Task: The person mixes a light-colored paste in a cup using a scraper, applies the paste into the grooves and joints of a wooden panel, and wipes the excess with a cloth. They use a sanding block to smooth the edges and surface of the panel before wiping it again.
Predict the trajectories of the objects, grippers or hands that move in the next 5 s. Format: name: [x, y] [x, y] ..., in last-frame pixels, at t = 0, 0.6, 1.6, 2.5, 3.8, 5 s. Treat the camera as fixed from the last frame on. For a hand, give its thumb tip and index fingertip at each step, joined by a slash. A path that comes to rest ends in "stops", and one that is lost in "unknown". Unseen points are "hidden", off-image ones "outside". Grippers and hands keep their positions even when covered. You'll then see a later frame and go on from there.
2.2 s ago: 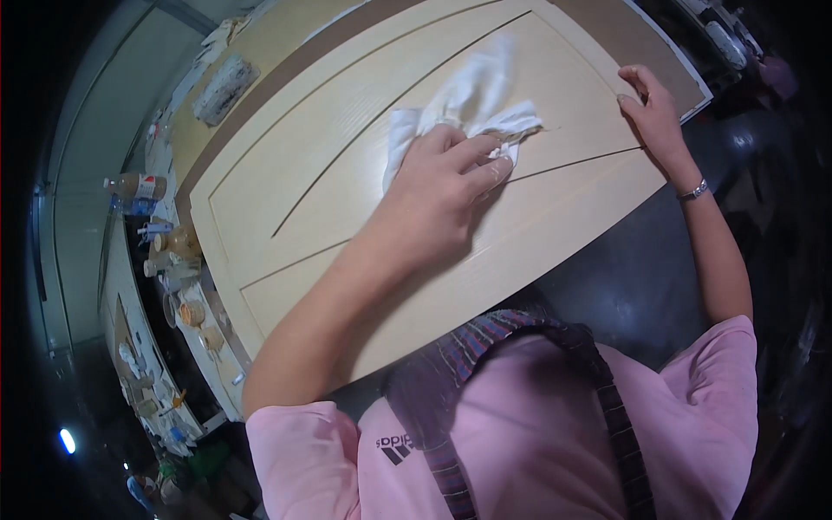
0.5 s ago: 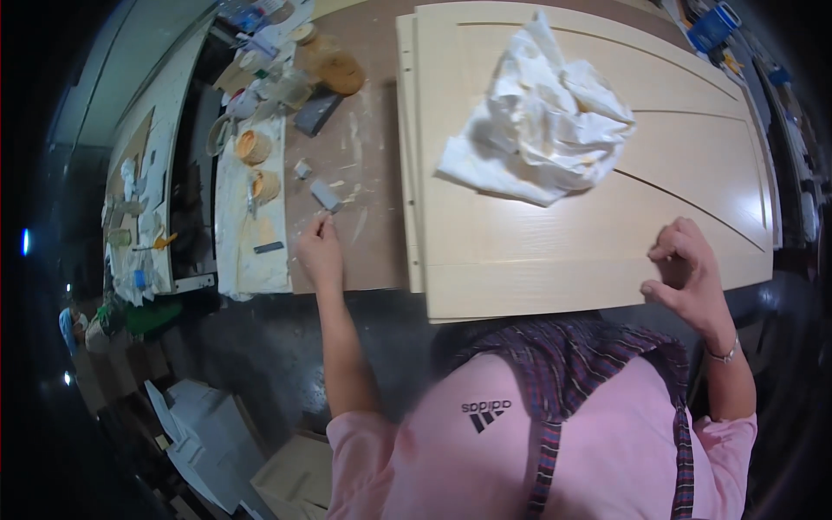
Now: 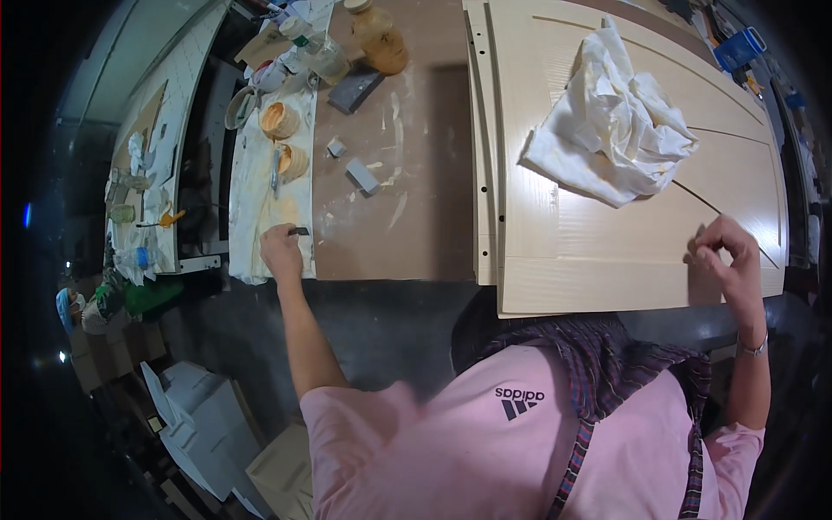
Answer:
white cloth rag: [614, 120] [598, 99] [739, 214] [740, 208] [676, 206] [679, 223]
small metal scraper blade: [298, 231] hidden [693, 277] [682, 303] [559, 236] [519, 96]
left hand: [296, 238]/[292, 228] [290, 237]/[289, 225] [651, 275]/[670, 268] [645, 305]/[664, 298] [514, 235]/[528, 235] [478, 106]/[489, 100]
right hand: [702, 256]/[706, 252] [601, 134]/[596, 97] [737, 244]/[742, 220] [731, 250]/[738, 225] [664, 262]/[669, 247] [659, 278]/[669, 261]

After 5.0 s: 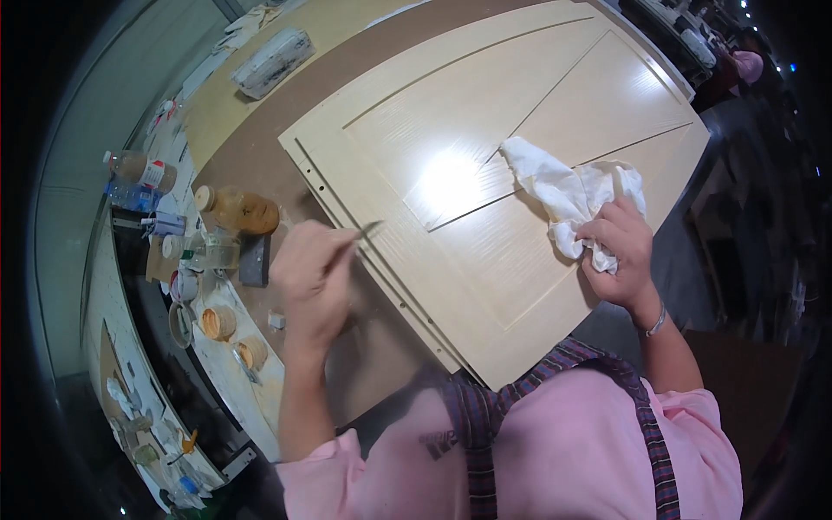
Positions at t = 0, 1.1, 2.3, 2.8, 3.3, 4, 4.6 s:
white cloth rag: [575, 195] [561, 190] [570, 190] [570, 189] [571, 188] [573, 190] [552, 179]
small metal scraper blade: [368, 230] [419, 211] [421, 229] [423, 227] [422, 224] [381, 278] [356, 311]
left hand: [347, 245]/[351, 236] [402, 207]/[412, 197] [406, 218]/[421, 209] [409, 215]/[418, 207] [402, 216]/[415, 207] [329, 294]/[326, 280] [256, 202]/[215, 184]
right hand: [590, 253]/[587, 236] [571, 248]/[570, 231] [571, 247]/[573, 227] [572, 246]/[573, 227] [571, 245]/[572, 225] [580, 240]/[576, 223] [554, 231]/[555, 215]

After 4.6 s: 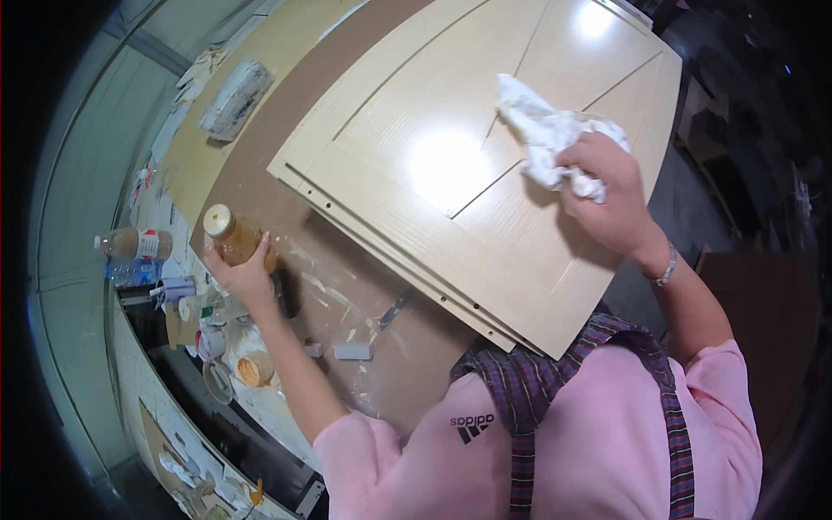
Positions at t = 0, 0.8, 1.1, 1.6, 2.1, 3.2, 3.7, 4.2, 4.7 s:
white cloth rag: [553, 134] [479, 136] [486, 143] [593, 145] [590, 138] stops
small metal scraper blade: [391, 313] [391, 313] [391, 313] [391, 313] hidden [435, 191] [444, 202] [437, 201] [439, 197]
plastic bottle of amber liquid: [238, 240] [316, 205] [254, 211] [247, 235] stops
left hand: [263, 235]/[217, 228] [316, 219]/[369, 173] [289, 230]/[240, 189] [268, 251]/[241, 248] [398, 310]/[394, 305] [388, 202]/[418, 184] [406, 205]/[429, 189] stops
right hand: [568, 183]/[564, 168] [468, 178]/[454, 160] [484, 178]/[469, 160] [590, 179]/[585, 160] [582, 185]/[580, 162] stops

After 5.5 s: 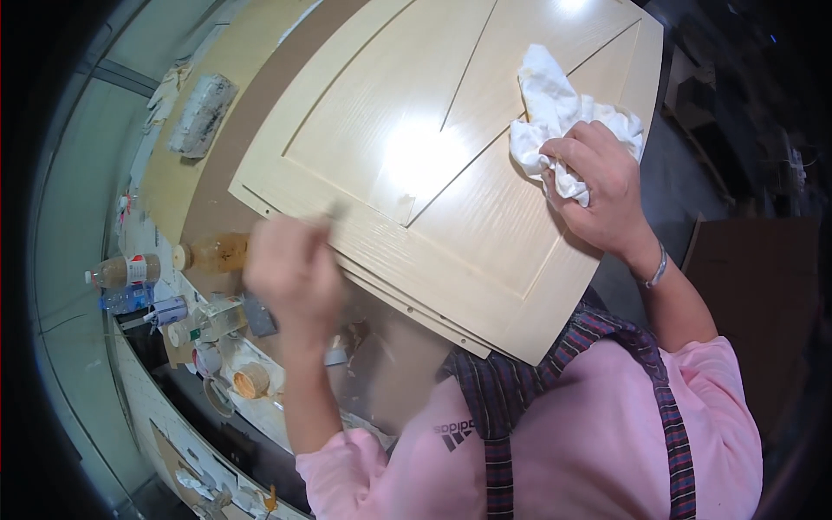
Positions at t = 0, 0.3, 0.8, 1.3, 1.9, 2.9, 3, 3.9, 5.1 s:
white cloth rag: [562, 121] [557, 122] [546, 129] [548, 125] [544, 131] [425, 223] [351, 205] [437, 99] [436, 223]
small metal scraper blade: [335, 212] [367, 220] [382, 251] [403, 267] [345, 301] [340, 284] stops
left hand: [321, 226]/[316, 231] [345, 226]/[345, 228] [401, 286]/[406, 283] [424, 298]/[433, 296] [334, 314]/[331, 305] [459, 282]/[445, 219] [419, 271]/[408, 218] [493, 181]/[499, 133] [436, 287]/[371, 205]
right hand: [557, 173]/[553, 154] [554, 182]/[549, 162] [551, 200]/[544, 177] [548, 196]/[542, 178] [547, 197]/[540, 176] [535, 227]/[540, 215] [533, 231]/[537, 217] [531, 246]/[543, 229] [479, 214]/[451, 188]

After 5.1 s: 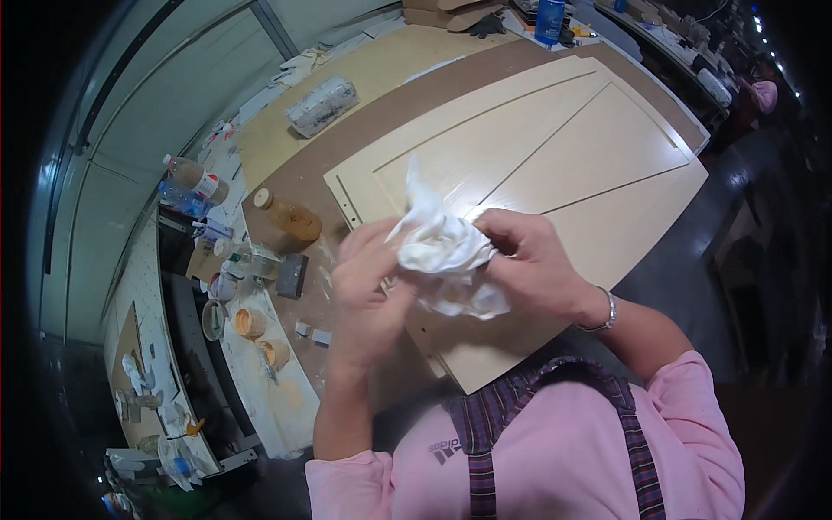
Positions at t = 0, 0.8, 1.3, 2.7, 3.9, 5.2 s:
white cloth rag: [445, 253] [521, 238] [484, 285] [516, 248] [311, 312] [314, 302]
plastic bottle of amber liquid: [290, 218] [290, 218] [290, 218] [290, 218] [273, 241] [280, 209]
left hand: [426, 280]/[415, 227] [459, 279]/[469, 261] [451, 286]/[459, 264] [427, 272]/[406, 233] [299, 330]/[296, 312] [306, 311]/[295, 295]
right hand: [473, 262]/[465, 241] [538, 228]/[523, 216] [500, 275]/[496, 270] [525, 250]/[519, 226] [284, 257]/[267, 248] [287, 243]/[291, 234]

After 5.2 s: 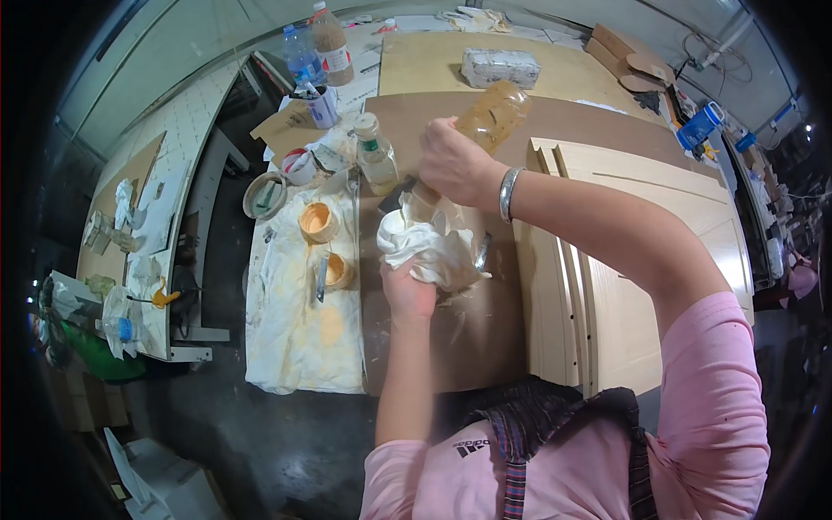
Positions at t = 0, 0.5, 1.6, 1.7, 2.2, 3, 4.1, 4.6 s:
white cloth rag: [429, 244] [434, 242] [595, 181] [608, 186] [640, 187] [694, 184] [714, 225] [724, 229]
plastic bottle of amber liquid: [478, 133] [486, 137] [464, 146] [464, 146] [464, 146] hidden hidden hidden
left hand: [414, 249]/[408, 225] [415, 244]/[411, 224] [589, 194]/[605, 169] [616, 204]/[632, 185] [647, 214]/[658, 195] [697, 201]/[706, 186] [720, 249]/[730, 240] [731, 263]/[738, 254]
right hand: [446, 168]/[454, 162] [455, 179]/[463, 174] [702, 215]/[704, 201] [729, 254]/[735, 247] [736, 270]/[728, 283] [731, 269]/[725, 282] [734, 271]/[728, 283] [743, 264]/[730, 287]

